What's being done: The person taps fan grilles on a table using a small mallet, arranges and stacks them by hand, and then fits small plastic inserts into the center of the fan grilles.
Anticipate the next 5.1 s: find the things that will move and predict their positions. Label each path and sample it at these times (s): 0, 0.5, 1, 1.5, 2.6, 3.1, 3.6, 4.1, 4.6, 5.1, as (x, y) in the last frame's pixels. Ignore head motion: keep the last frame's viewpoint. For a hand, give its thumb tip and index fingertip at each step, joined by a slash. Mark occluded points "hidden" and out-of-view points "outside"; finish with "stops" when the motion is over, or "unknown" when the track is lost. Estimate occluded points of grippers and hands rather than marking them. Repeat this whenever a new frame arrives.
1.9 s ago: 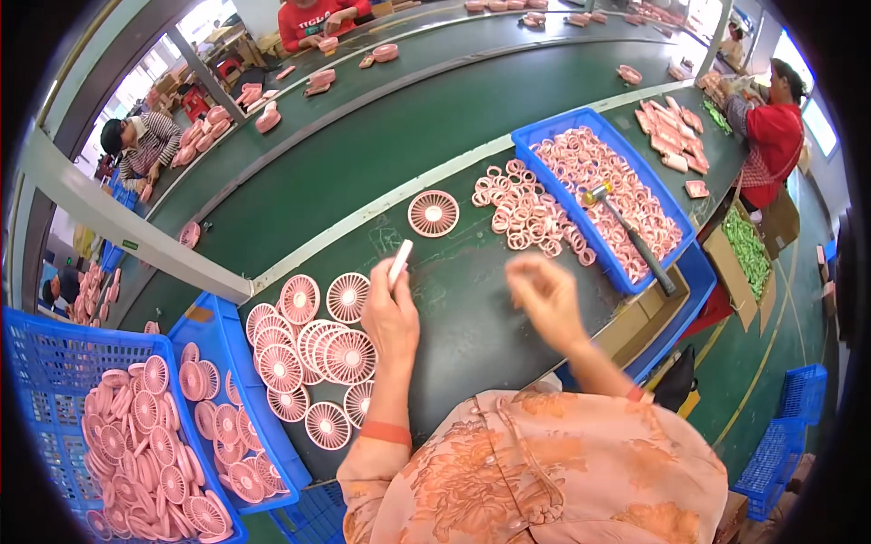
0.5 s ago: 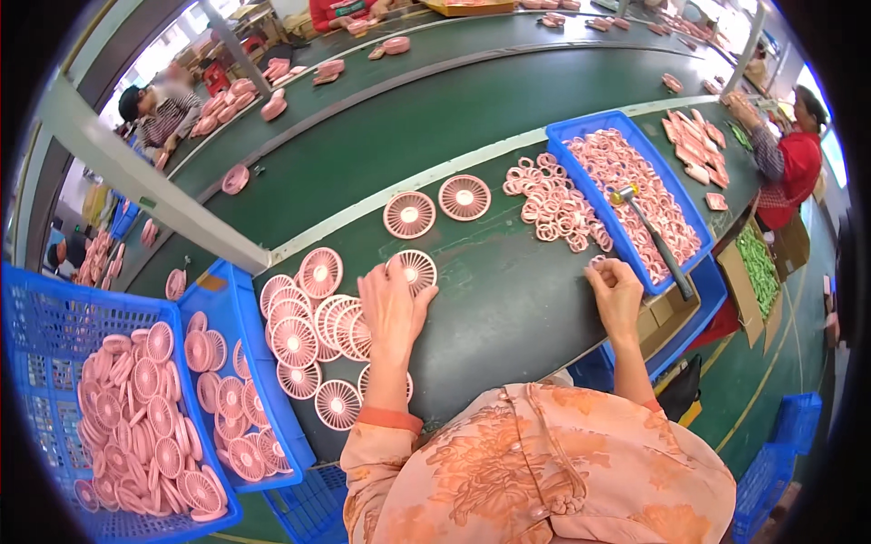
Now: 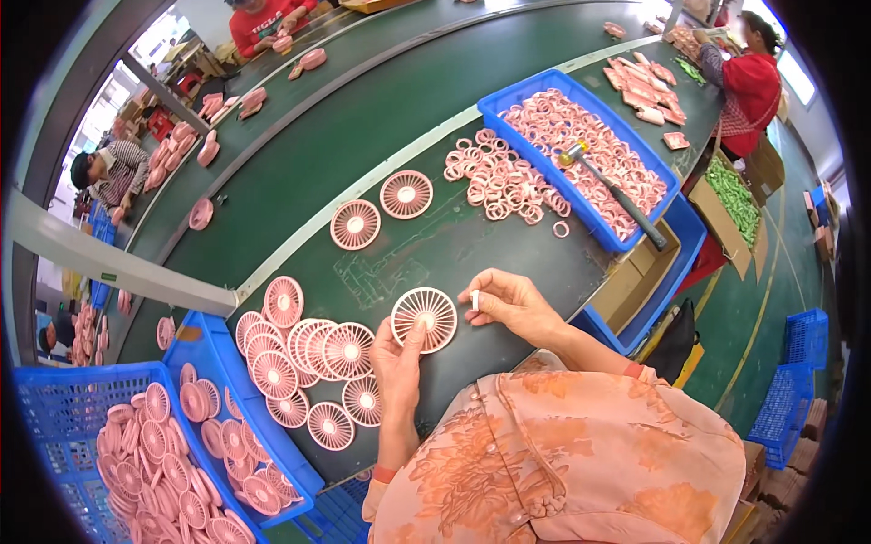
pink fan grille: (423, 320) (429, 324) (440, 331) (457, 343) (437, 233) stops
pink fan grille: (350, 350) (350, 350) (350, 350) (350, 350) (347, 355) (340, 367) (413, 333) (424, 326) (431, 328) (433, 335)
small pink plastic ring: (475, 299) (445, 317) (439, 325) hidden hidden hidden hidden hidden hidden hidden
small pink plastic ring: (561, 228) (561, 228) (561, 228) (561, 228) (509, 280) (461, 325) (434, 325) (423, 326) (429, 328) hidden
left hand: (419, 321)/(417, 315) (409, 327)/(421, 322) (419, 329)/(432, 325) (433, 331)/(446, 333) (363, 361)/(335, 324) (349, 369)/(324, 354) (396, 337)/(394, 339) (409, 332)/(416, 322) (420, 334)/(421, 321) (420, 338)/(423, 328)
right hand: (473, 295)/(468, 292) (453, 327)/(444, 310) (446, 338)/(440, 322) (462, 356)/(460, 347) (518, 271)/(513, 275) (457, 322)/(447, 318) (441, 334)/(429, 319) (431, 335)/(421, 318) (438, 335)/(433, 323) (441, 339)/(436, 328)

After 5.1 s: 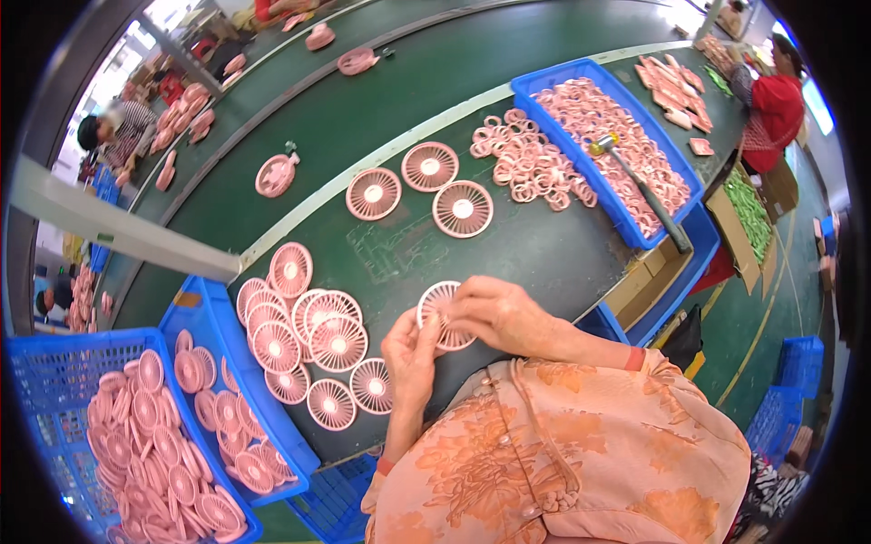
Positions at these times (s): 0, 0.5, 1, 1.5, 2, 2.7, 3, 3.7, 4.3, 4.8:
pink fan grille: (448, 316) (445, 310) (402, 244) stops
pink fan grille: (338, 343) (338, 343) (338, 343) (341, 344) (414, 316) (439, 303) (447, 314) (474, 280) (495, 264) (495, 264)
pink fan grille: (333, 316) (333, 316) (333, 316) (333, 316) (333, 316) (333, 316) (333, 316) (333, 316) (333, 316) (367, 328)
small pink plastic ring: hidden hidden (519, 198) (525, 213) (460, 295) (445, 304) hidden hidden hidden hidden
small pink plastic ring: hidden hidden hidden (495, 195) (495, 195) (495, 195) (495, 195) (495, 195) (505, 200) (456, 289)
left hand: (434, 318)/(437, 308) (446, 310)/(438, 304) (430, 274)/(412, 243) (353, 347)/(322, 311) (407, 317)/(399, 310) (421, 306)/(431, 299) (424, 307)/(437, 302) (473, 299)/(470, 279) (424, 311)/(399, 283) (373, 330)/(354, 316)
right hand: (457, 321)/(452, 309) (491, 255)/(494, 233) (518, 210)/(522, 202) (519, 225)/(524, 220) (466, 306)/(453, 281) (451, 315)/(443, 297) (458, 323)/(447, 312) (498, 226)/(498, 210) (508, 207)/(511, 203) (463, 288)/(455, 285)

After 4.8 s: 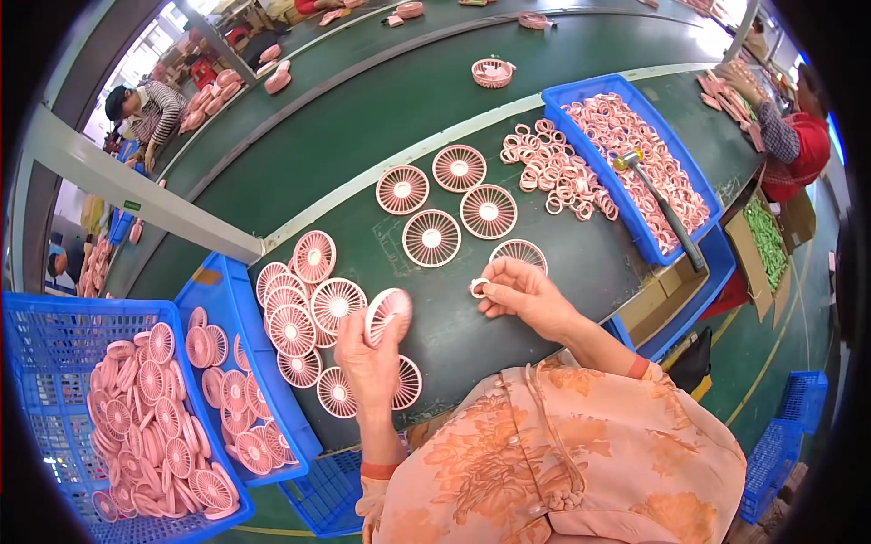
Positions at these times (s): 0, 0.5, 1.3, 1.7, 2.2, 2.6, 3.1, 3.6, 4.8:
pink fan grille: (388, 317) (443, 307) (470, 301) (474, 314) (452, 307) (459, 309) (466, 335) (456, 302) (457, 297)
pink fan grille: (338, 306) (338, 306) (338, 306) (338, 306) (338, 306) (338, 306) (338, 306) (338, 306) (412, 320)
small pink plastic ring: (479, 287) (475, 296) (478, 306) (479, 312) (476, 305) (463, 310) hidden hidden hidden
small pink plastic ring: hidden hidden hidden hidden hidden hidden (556, 204) (557, 205) (472, 300)
left hand: (393, 320)/(376, 305) (428, 306)/(428, 300) (475, 319)/(474, 314) (476, 321)/(476, 312) (433, 312)/(435, 294) (445, 316)/(443, 297) (444, 329)/(447, 314) (467, 326)/(464, 302) (409, 315)/(405, 307)
right hand: (485, 287)/(478, 283) (482, 298)/(472, 288) (491, 300)/(482, 295) (486, 307)/(477, 302) (479, 316)/(468, 295) (469, 321)/(465, 305) (474, 349)/(466, 338) (553, 225)/(557, 211) (472, 294)/(464, 287)

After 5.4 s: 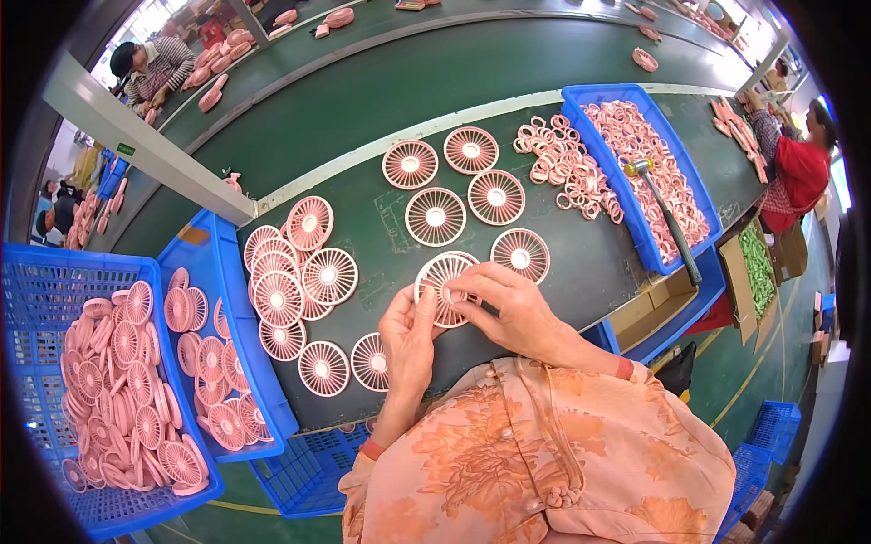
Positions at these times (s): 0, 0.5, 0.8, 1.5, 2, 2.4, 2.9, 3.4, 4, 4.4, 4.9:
pink fan grille: (448, 291) (457, 316) (480, 333) (524, 301) (519, 325) (530, 322) (525, 317) (503, 322) (470, 338) (488, 343) (573, 252)
small pink plastic ring: (456, 294) (483, 296) (498, 297) (530, 300) hidden hidden hidden hidden hidden hidden hidden
left hand: (424, 290)/(438, 286) (435, 299)/(446, 300) (457, 304)/(468, 309) (491, 287)/(505, 293) (495, 298)/(503, 314) (518, 321)/(518, 299) (518, 318)/(520, 295) (496, 315)/(506, 299) (474, 335)/(476, 317) (486, 343)/(485, 326) (498, 328)/(471, 277)
right hand: (460, 305)/(453, 284) (468, 324)/(462, 310) (487, 345)/(477, 335) (515, 313)/(519, 292) (519, 343)/(513, 329) (523, 337)/(522, 321) (523, 332)/(525, 316) (511, 324)/(511, 313) (477, 342)/(474, 307) (488, 337)/(485, 333) (562, 271)/(567, 253)

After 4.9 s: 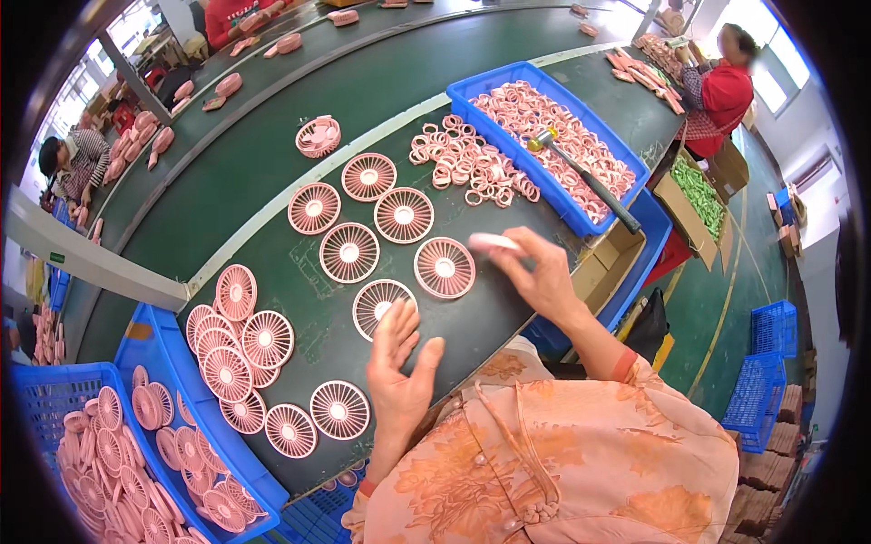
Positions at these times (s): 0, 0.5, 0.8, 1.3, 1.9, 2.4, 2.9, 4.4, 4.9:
pink fan grille: (339, 409) (339, 409) (339, 408) (339, 412) (361, 363) (369, 371) (370, 374) (455, 363) (443, 358)
small pink plastic ring: hidden hidden hidden (468, 194) (427, 267) (448, 265) (401, 352) hidden hidden
left hand: (441, 343)/(399, 302) (356, 379)/(324, 355) (364, 410)/(318, 385) (374, 423)/(312, 380) (355, 369)/(346, 358) (368, 371)/(358, 357) (354, 372)/(366, 358) (447, 364)/(443, 348) (462, 380)/(449, 353)
right hand: (492, 267)/(492, 247) (483, 211)/(485, 199) (470, 197)/(477, 192) (469, 199)/(472, 195) (438, 257)/(432, 254) (446, 261)/(436, 252) (408, 364)/(392, 341) (498, 301)/(503, 263) (458, 190)/(457, 177)

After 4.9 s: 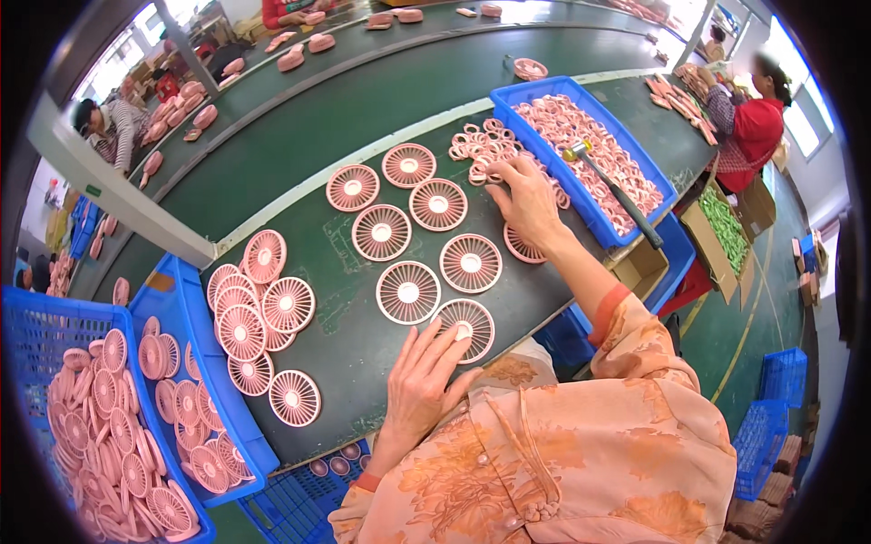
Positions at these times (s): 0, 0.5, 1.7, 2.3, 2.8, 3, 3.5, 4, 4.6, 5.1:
pink fan grille: (287, 303) (287, 303) (380, 333) (386, 337) (396, 354) (399, 346) (390, 342) (291, 346) (311, 236) (313, 211)
pink fan grille: (264, 256) (264, 256) (264, 256) (264, 256) (264, 256) (264, 256) (264, 256) (264, 256) (351, 202) (417, 277)
small pink plastic ring: hidden (506, 158) (416, 315) (391, 336) hidden hidden hidden hidden hidden hidden
left hand: (474, 370)/(466, 340) (321, 327)/(298, 305) (359, 338)/(368, 327) (371, 345)/(382, 335) (381, 349)/(392, 344) (394, 343)/(394, 333) (393, 347)/(385, 329) (307, 352)/(294, 339) (314, 251)/(309, 233) (362, 263)/(349, 242)
right hand: (494, 188)/(494, 175) (508, 150)/(510, 154) (419, 316)/(407, 304) (398, 347)/(385, 332) (413, 363)/(401, 358) (407, 357)/(394, 339) (390, 330)/(385, 325) (303, 294)/(294, 273) (372, 202)/(379, 200) (445, 272)/(442, 269)

